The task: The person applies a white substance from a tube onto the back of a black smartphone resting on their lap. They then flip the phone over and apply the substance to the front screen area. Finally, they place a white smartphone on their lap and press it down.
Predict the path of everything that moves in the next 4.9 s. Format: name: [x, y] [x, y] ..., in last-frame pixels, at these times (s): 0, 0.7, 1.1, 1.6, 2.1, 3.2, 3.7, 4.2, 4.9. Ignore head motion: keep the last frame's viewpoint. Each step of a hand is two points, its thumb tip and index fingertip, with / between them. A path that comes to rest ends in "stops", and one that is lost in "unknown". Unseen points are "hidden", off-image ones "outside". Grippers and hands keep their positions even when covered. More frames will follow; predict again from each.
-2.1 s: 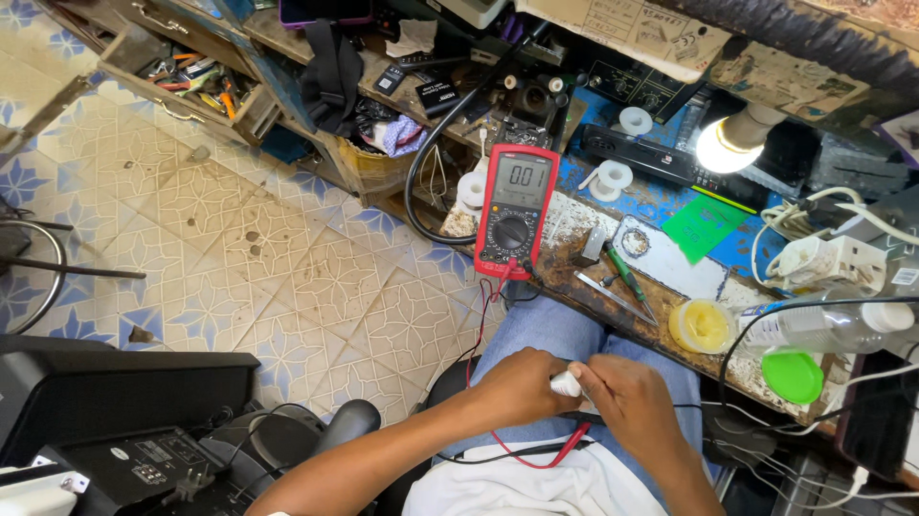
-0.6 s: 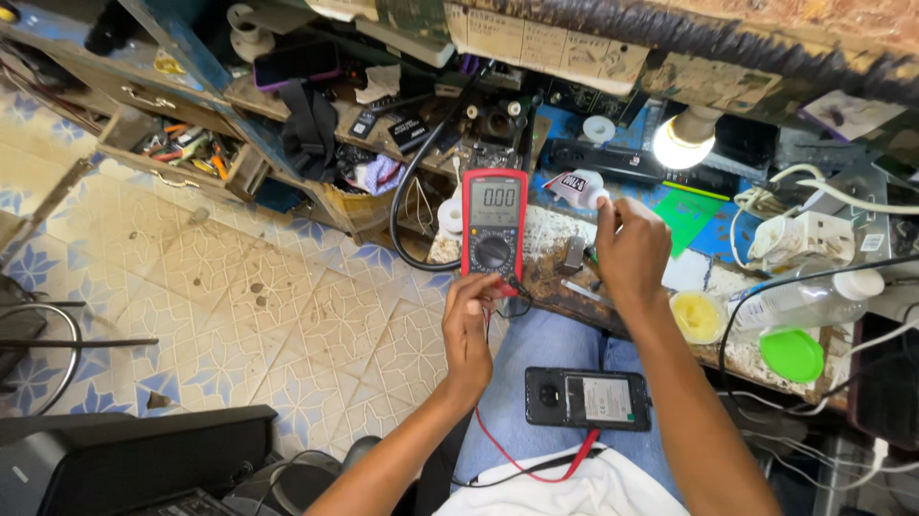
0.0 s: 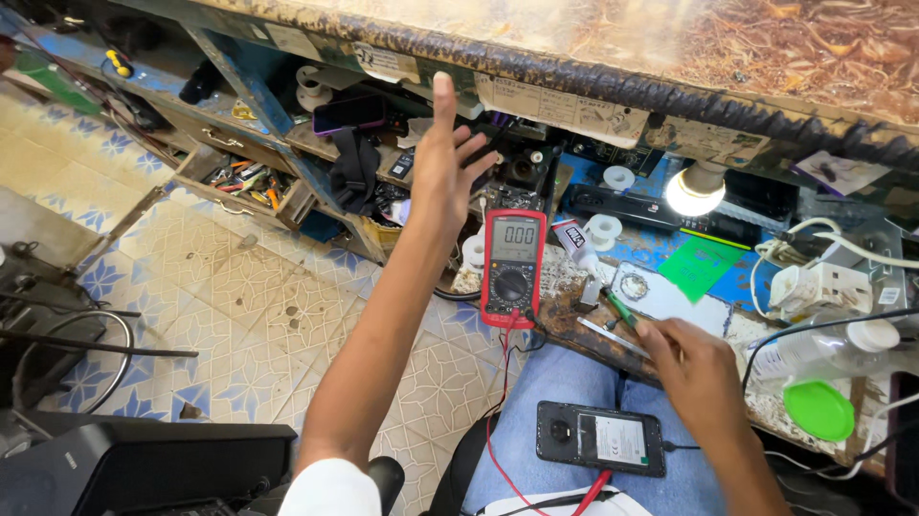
white phone back cover: [672, 301] [672, 301] [672, 301] [672, 301] [672, 301] [656, 299] [648, 291] [671, 270] [647, 353]
left hand: [439, 90]/[447, 106] [450, 42]/[453, 60] [451, 91]/[446, 87] [446, 293]/[444, 291] [460, 347]/[463, 334] [519, 400]/[515, 396] [486, 369]/[499, 377] [467, 378]/[476, 365] [478, 386]/[476, 377]
right hand: [645, 329]/[647, 348] [718, 432]/[689, 451] [737, 463]/[710, 475] [710, 463]/[691, 471] [688, 466]/[676, 473] [645, 319]/[642, 285] [644, 309]/[640, 268] [673, 271]/[660, 254] [671, 341]/[665, 323]

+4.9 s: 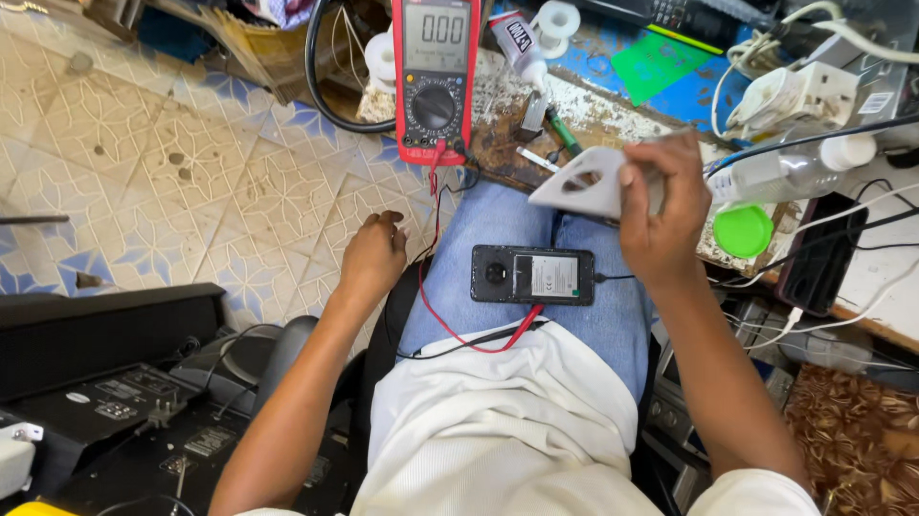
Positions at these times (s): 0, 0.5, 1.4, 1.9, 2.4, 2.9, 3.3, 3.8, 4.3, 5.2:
white phone back cover: [603, 183] [552, 282] [528, 273] [527, 272] [526, 273] [527, 273] [538, 270] [550, 269] [537, 268] [530, 275]
left hand: [402, 230]/[399, 221] [404, 233]/[402, 224] [406, 233]/[402, 222] [408, 234]/[403, 223] [408, 234]/[403, 223] [413, 231]/[407, 221] [470, 252]/[471, 232] [515, 302]/[520, 247] [508, 301]/[513, 242] [509, 307]/[505, 253]
right hand: [633, 166]/[629, 141] [526, 278]/[523, 244] [501, 251]/[490, 245] [499, 249]/[492, 244] [497, 250]/[491, 246] [516, 248]/[511, 238] [597, 260]/[591, 256] [585, 287]/[588, 264] [550, 301]/[550, 265] [535, 307]/[532, 270]

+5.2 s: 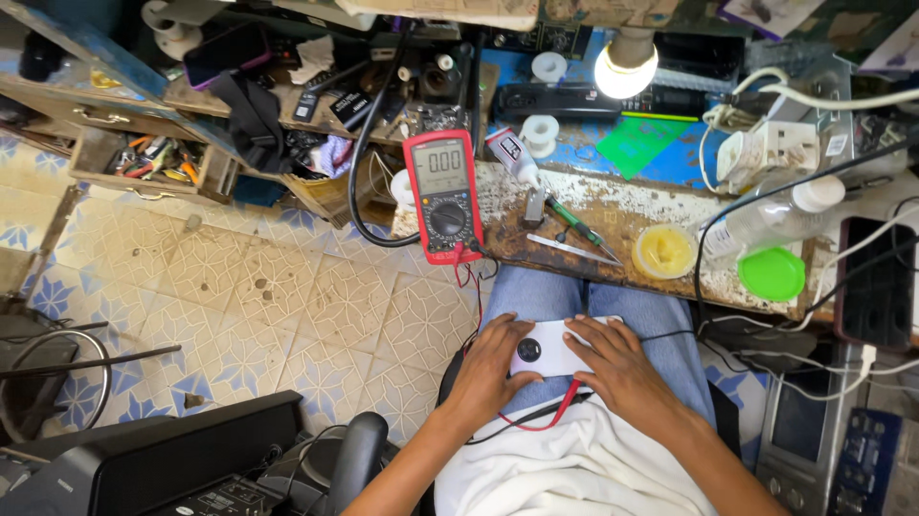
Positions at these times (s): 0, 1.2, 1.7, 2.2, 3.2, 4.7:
right hand: [575, 377]/[563, 341] [590, 379]/[583, 370] [586, 382]/[584, 369] [588, 376]/[586, 367] [605, 371]/[595, 334] [617, 368]/[604, 337]

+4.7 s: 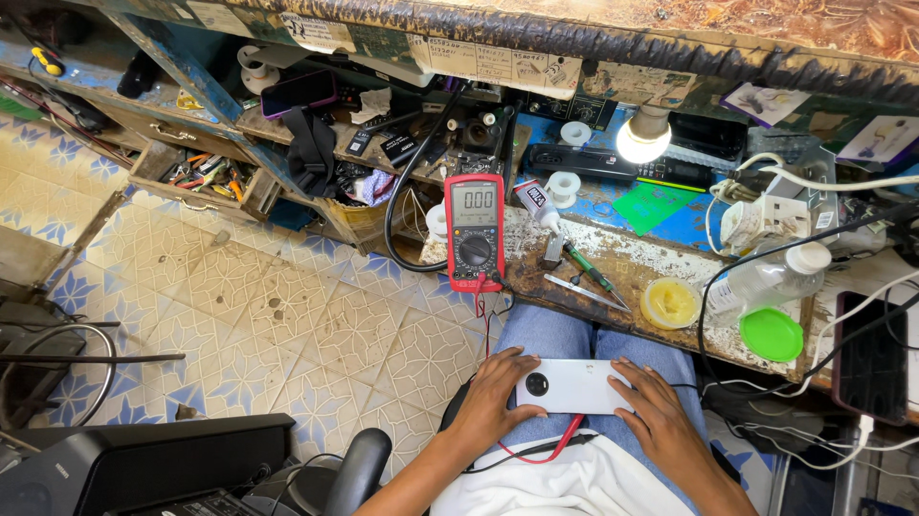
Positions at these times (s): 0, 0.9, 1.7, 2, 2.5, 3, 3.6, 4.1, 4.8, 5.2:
left hand: [547, 419]/[538, 364] [529, 406]/[522, 354] [527, 405]/[522, 359] [527, 405]/[522, 359] [526, 402]/[522, 357] [520, 387]/[520, 358] [516, 374]/[518, 347] [510, 358]/[508, 381] [505, 357]/[510, 351] [441, 349]/[452, 339]
right hand: [619, 412]/[608, 379] [618, 413]/[607, 379] [620, 413]/[608, 382] [621, 412]/[607, 381] [613, 415]/[607, 382] [609, 417]/[582, 370] [621, 400]/[585, 369] [645, 410]/[611, 378] [636, 410]/[607, 375] [623, 415]/[606, 379]

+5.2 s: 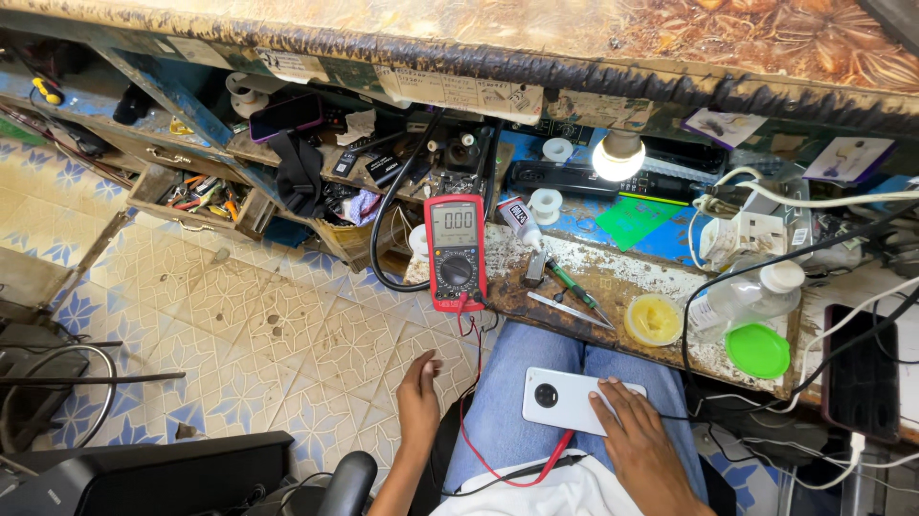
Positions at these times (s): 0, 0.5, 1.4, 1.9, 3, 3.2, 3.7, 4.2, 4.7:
black phone case: [561, 179] [561, 179] [561, 179] [561, 179] [561, 179] [561, 179] [567, 188] [565, 259] [561, 278]
left hand: [428, 367]/[439, 356] [470, 414]/[473, 404] [463, 422]/[468, 395] [469, 402]/[461, 400] [453, 418]/[458, 417] [446, 410]/[448, 413] [432, 392]/[436, 380] [434, 385]/[446, 382] [488, 359]/[518, 356]
right hand: [609, 432]/[590, 397] [606, 433]/[590, 396] [606, 433]/[590, 394] [603, 433]/[590, 395] [579, 232]/[584, 199] [590, 207]/[601, 173] [597, 216]/[600, 214] [600, 299]/[601, 297] [592, 321]/[593, 323]

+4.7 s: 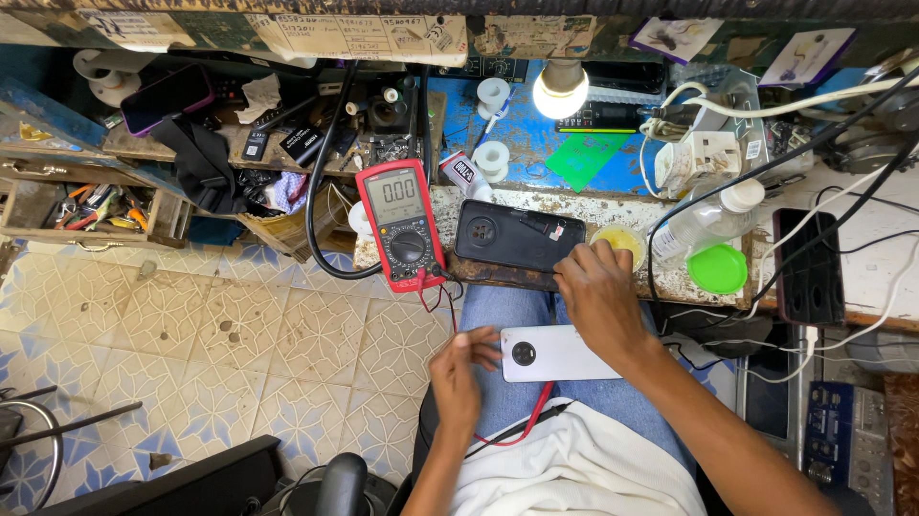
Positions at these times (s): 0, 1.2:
left hand: [459, 338]/[490, 327] [491, 304]/[503, 301]
right hand: [558, 276]/[560, 278] [566, 243]/[567, 237]

